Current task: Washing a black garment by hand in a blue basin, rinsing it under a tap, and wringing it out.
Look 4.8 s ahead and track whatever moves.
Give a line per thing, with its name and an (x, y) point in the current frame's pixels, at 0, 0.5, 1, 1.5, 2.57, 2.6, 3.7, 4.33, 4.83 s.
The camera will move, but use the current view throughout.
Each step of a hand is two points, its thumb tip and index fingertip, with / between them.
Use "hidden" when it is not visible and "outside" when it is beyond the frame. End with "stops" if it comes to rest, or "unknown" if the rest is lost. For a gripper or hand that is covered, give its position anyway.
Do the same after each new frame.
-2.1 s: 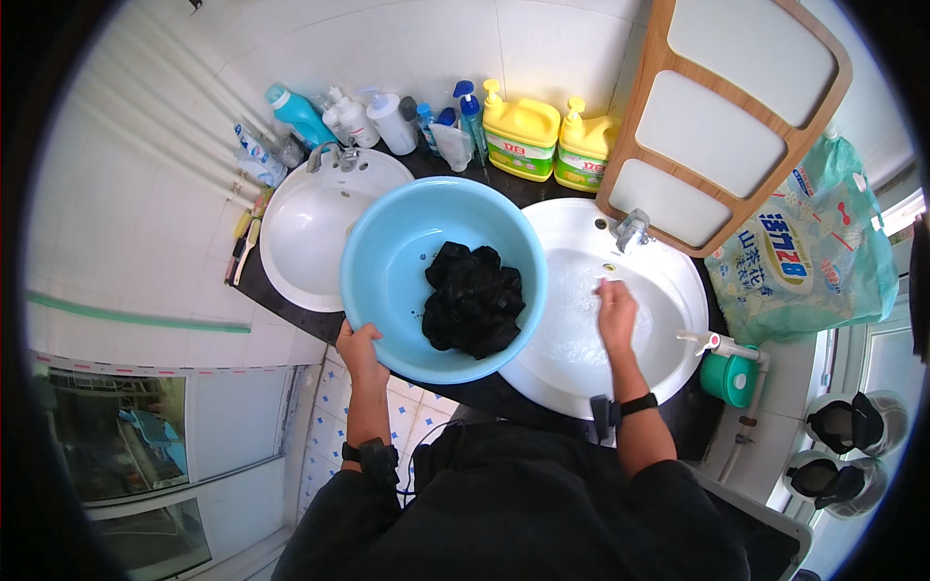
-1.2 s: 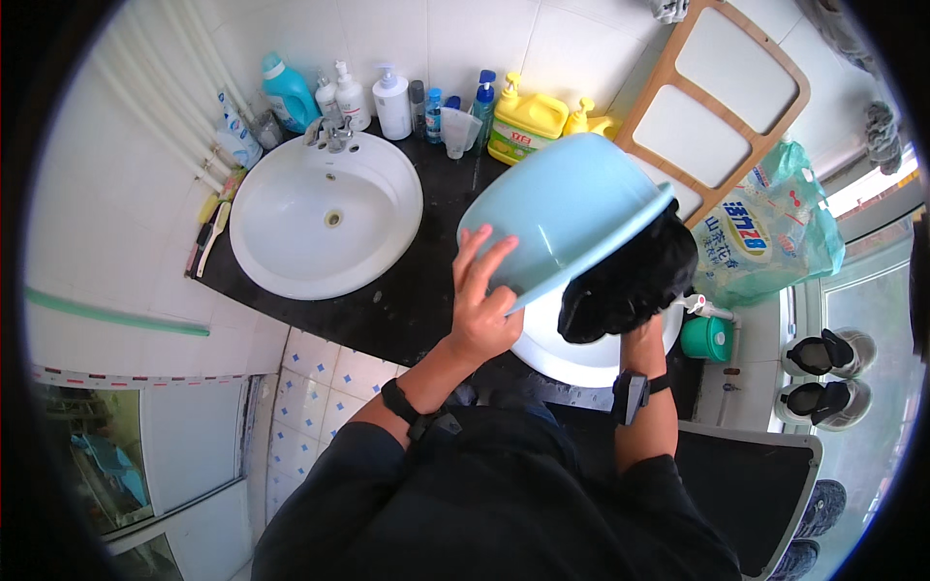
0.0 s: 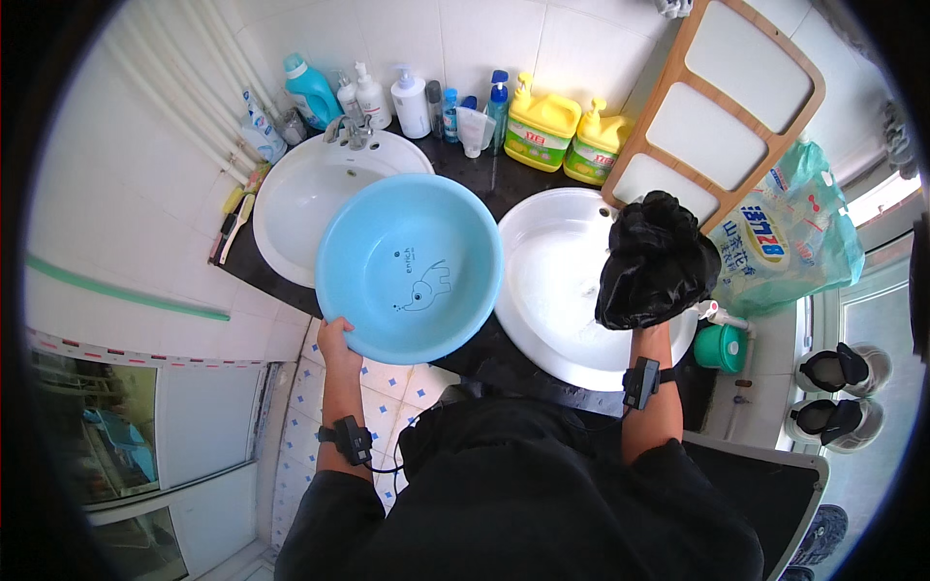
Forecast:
light blue plastic basin: (410, 269) (422, 290) (435, 289) stops
wet black garment: (655, 266) (649, 262) (630, 247) (676, 207) (662, 261) (659, 250) (756, 172) (730, 172) (804, 218)
left hand: (349, 324)/(343, 305) (348, 288)/(329, 261) (613, 210)/(607, 203) (584, 155)/(593, 145) (664, 130)/(640, 95) (674, 131)/(651, 93) (713, 27)/(710, 9) (691, 12)/(650, 22) (754, 80)/(708, 88)
right hand: (685, 237)/(658, 214) (671, 232)/(643, 212) (672, 242)/(662, 222) (752, 214)/(720, 198) (675, 261)/(664, 242) (676, 259)/(661, 245) (819, 175)/(809, 150) (820, 179)/(805, 168) unknown

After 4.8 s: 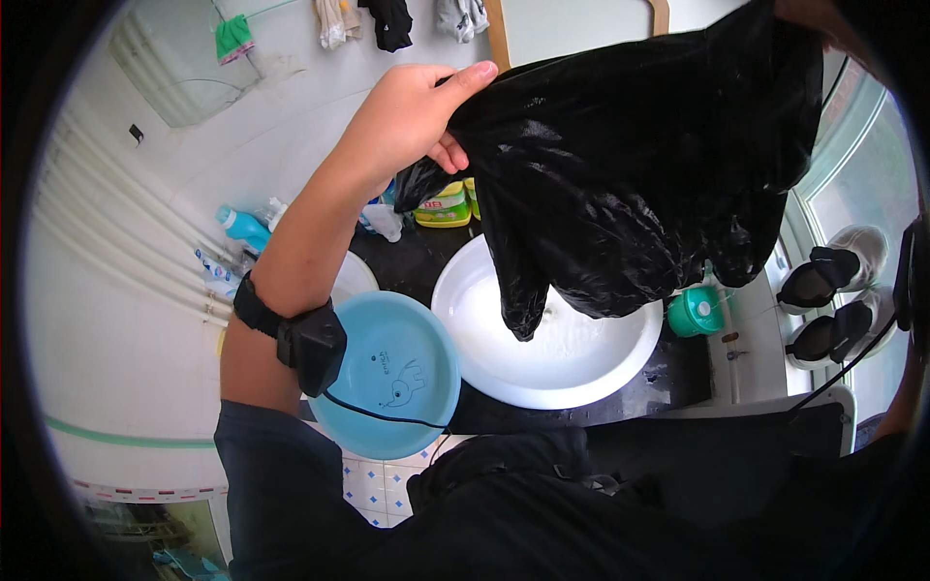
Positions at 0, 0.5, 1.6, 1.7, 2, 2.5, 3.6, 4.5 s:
wet black garment: (632, 167) (645, 175) (519, 136) (511, 142) (564, 184) (594, 151) (557, 106) (538, 135)
left hand: (496, 69)/(481, 104) (563, 67)/(528, 88) (441, 26)/(465, 31) (430, 34)/(453, 38) (393, 122)/(428, 131) (441, 178)/(466, 220) outside outside
right hand: (779, 8)/(768, 12) outside (587, 243)/(591, 225) (592, 227)/(594, 210) (675, 33)/(663, 8) unknown

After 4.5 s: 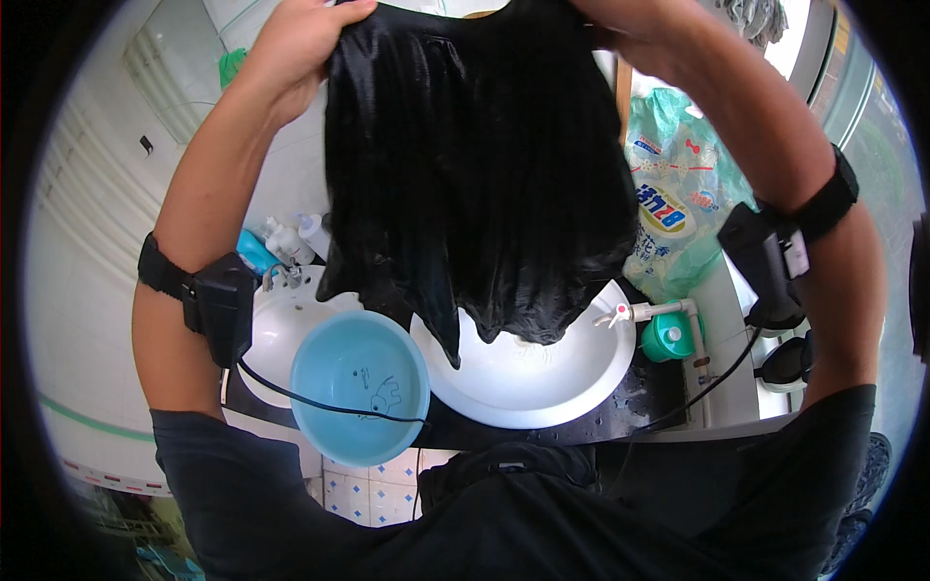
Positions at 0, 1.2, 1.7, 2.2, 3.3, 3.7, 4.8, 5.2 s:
wet black garment: (480, 174) (480, 213) (489, 221) (484, 242) (476, 224) (463, 230) (470, 222) (477, 222)
left hand: (366, 2)/outside (475, 106)/(502, 116) (522, 168)/(508, 183) (521, 164)/(488, 176) (484, 132)/(479, 142) (480, 159)/(485, 181) (481, 126)/(469, 122) (476, 122)/(523, 147)
right hand: outside (418, 49)/(428, 48) (428, 127)/(418, 122) (420, 78)/(414, 99) (416, 75)/(422, 73) (511, 107)/(432, 118) (422, 72)/(433, 47) (495, 65)/(423, 36)

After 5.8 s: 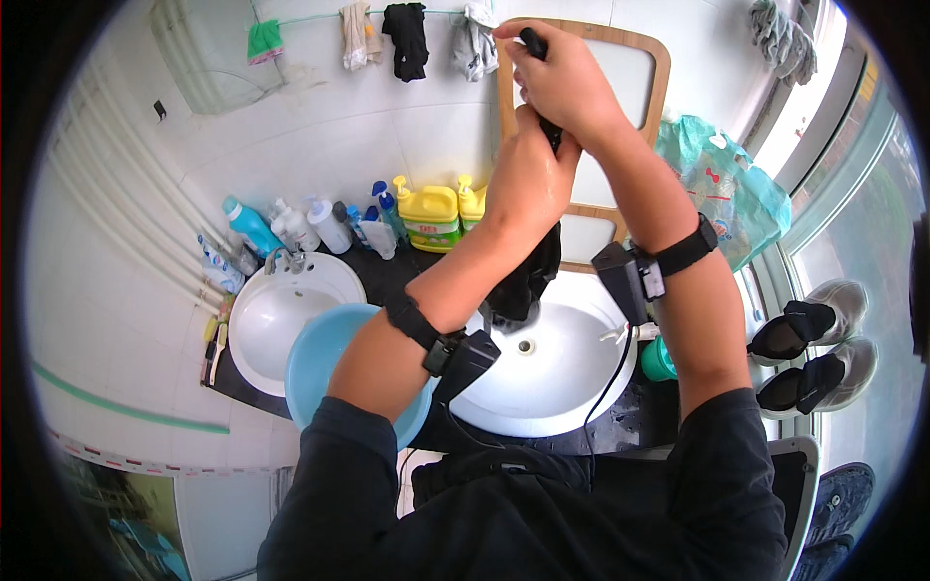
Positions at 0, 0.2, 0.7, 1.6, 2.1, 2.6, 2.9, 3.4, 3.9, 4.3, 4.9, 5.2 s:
wet black garment: (538, 232) (530, 222) (504, 234) (487, 231) (510, 236) (525, 250) (516, 246) (529, 232) (533, 204) (523, 165) (550, 173) (555, 185)
left hand: (573, 128)/(542, 119) (553, 117)/(536, 118) (515, 114)/(537, 158) (523, 122)/(501, 126) (511, 83)/(507, 96) (539, 97)/(524, 113) (525, 124)/(507, 139) (521, 144)/(522, 146) (556, 243)/(555, 222) (547, 223)/(524, 221) (506, 231)/(538, 195) (564, 260)/(578, 244)
right hand: (504, 47)/(493, 39) (499, 40)/(495, 37) (523, 71)/(475, 66) (483, 52)/(472, 41) (496, 199)/(489, 153) (494, 208)/(501, 208) (493, 217)/(506, 220) (509, 208)/(509, 211) (500, 172)/(491, 161) (522, 167)/(519, 161) (518, 138)/(512, 120) (534, 147)/(525, 127)

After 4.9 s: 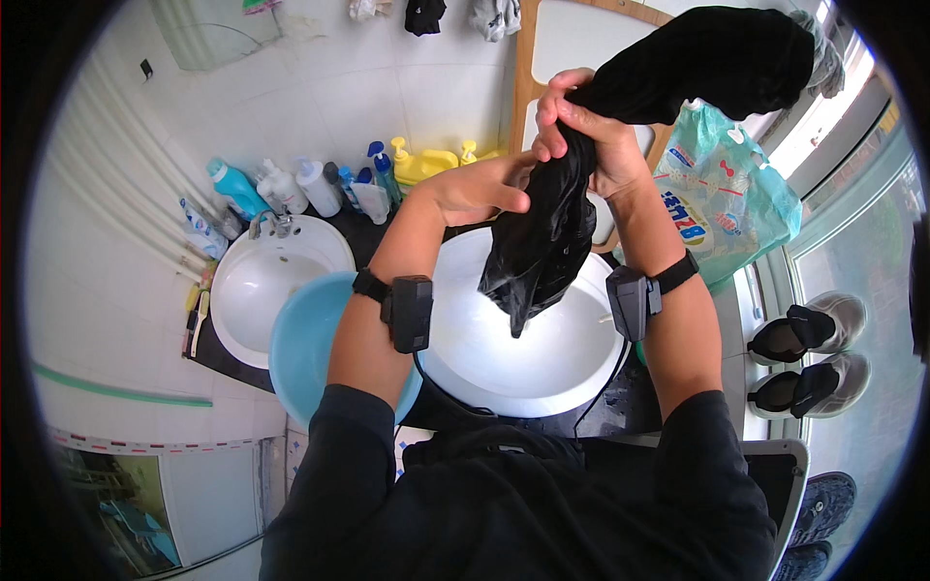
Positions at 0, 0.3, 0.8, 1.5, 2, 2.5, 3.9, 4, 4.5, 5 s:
wet black garment: (581, 145) (584, 159) (554, 163) (583, 210) (590, 237) (571, 191) (582, 229) (580, 230) (490, 216) (532, 225)
left hand: (530, 204)/(560, 167) (584, 240)/(595, 223) (563, 231)/(546, 223) (527, 173)/(576, 210) (581, 281)/(593, 285) (576, 249)/(562, 246) (587, 251)/(582, 260) (587, 251)/(583, 256) (549, 233)/(540, 238) (600, 260)/(584, 271)
right hand: (553, 104)/(546, 84) (570, 115)/(560, 93) (542, 155)/(545, 148) (604, 172)/(593, 183) (619, 174)/(608, 187) (550, 158)/(551, 159) (547, 185)/(541, 172) (548, 188)/(541, 173) (515, 182)/(512, 163) (608, 237)/(544, 217)

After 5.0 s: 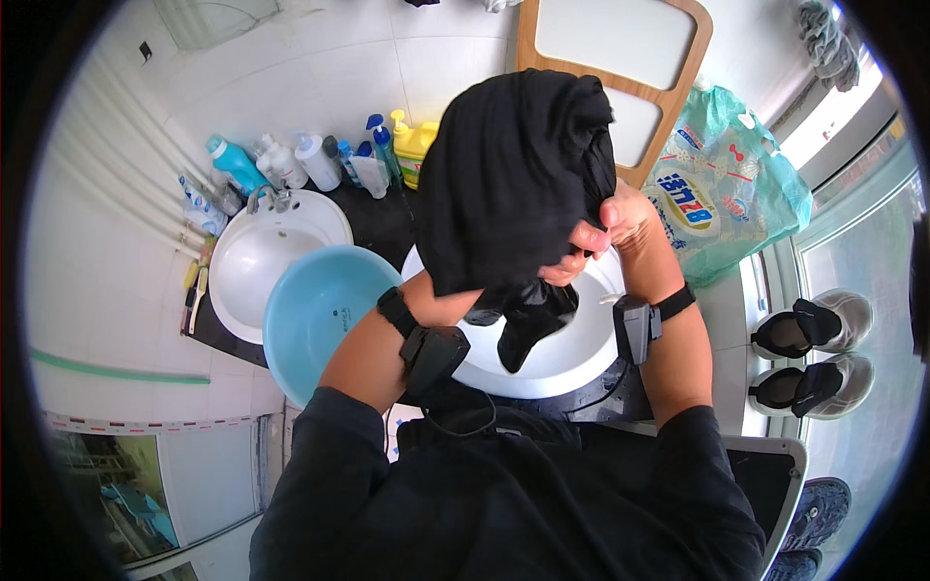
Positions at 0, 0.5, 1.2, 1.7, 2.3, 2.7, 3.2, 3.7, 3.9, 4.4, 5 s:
wet black garment: (520, 196) (554, 168) (533, 194) (561, 194) (566, 169) (567, 182) (562, 188) (511, 169) (525, 142) (545, 215) (555, 159)
left hand: (595, 235)/(577, 247) (576, 222)/(563, 229) (556, 187)/(555, 175) (568, 242)/(560, 234) (553, 195)/(538, 166) (578, 198)/(569, 205) (556, 206)/(552, 187) (565, 174)/(546, 149) (554, 182)/(528, 152) (543, 160)/(582, 198) (539, 186)/(504, 157)
right hand: (602, 209)/(534, 187) (551, 166)/(536, 139) (582, 140)/(523, 140) (555, 158)/(553, 138) (527, 153)/(535, 151) (577, 135)/(562, 112) (572, 169)/(554, 134) (530, 140)/(529, 118) (522, 132)/(532, 117) (598, 160)/(525, 137) (509, 141)/(519, 141)

